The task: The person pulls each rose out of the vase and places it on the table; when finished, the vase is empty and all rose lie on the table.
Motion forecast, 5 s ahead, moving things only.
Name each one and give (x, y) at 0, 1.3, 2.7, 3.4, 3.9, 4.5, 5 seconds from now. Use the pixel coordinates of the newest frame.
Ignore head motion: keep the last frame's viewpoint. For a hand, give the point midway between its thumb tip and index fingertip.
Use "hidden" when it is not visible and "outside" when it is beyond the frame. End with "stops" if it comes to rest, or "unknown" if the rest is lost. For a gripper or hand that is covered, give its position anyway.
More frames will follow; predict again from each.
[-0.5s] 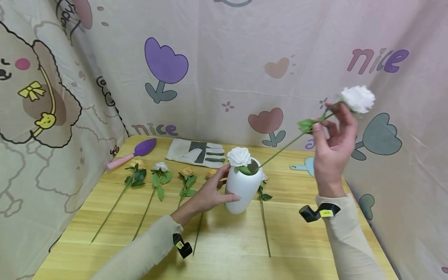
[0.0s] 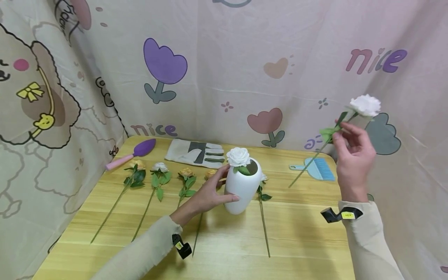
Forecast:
white rose with green stem: (337, 128) (284, 194) stops
white rose with green stem: (241, 163) (241, 163) (241, 163) (240, 161) (254, 147) (285, 131) (355, 116)
right hand: (338, 128) (279, 194) (258, 168) (236, 174) (246, 156) (274, 132) (343, 110)

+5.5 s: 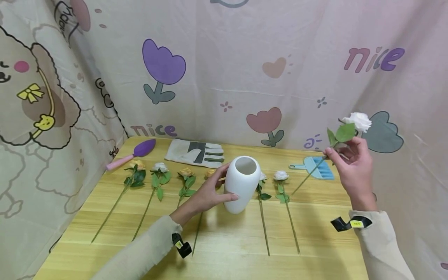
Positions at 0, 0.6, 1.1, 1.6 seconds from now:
white rose with green stem: (340, 139) (326, 169) (314, 188) (308, 194)
right hand: (332, 144) (318, 175) (307, 194) (305, 199)

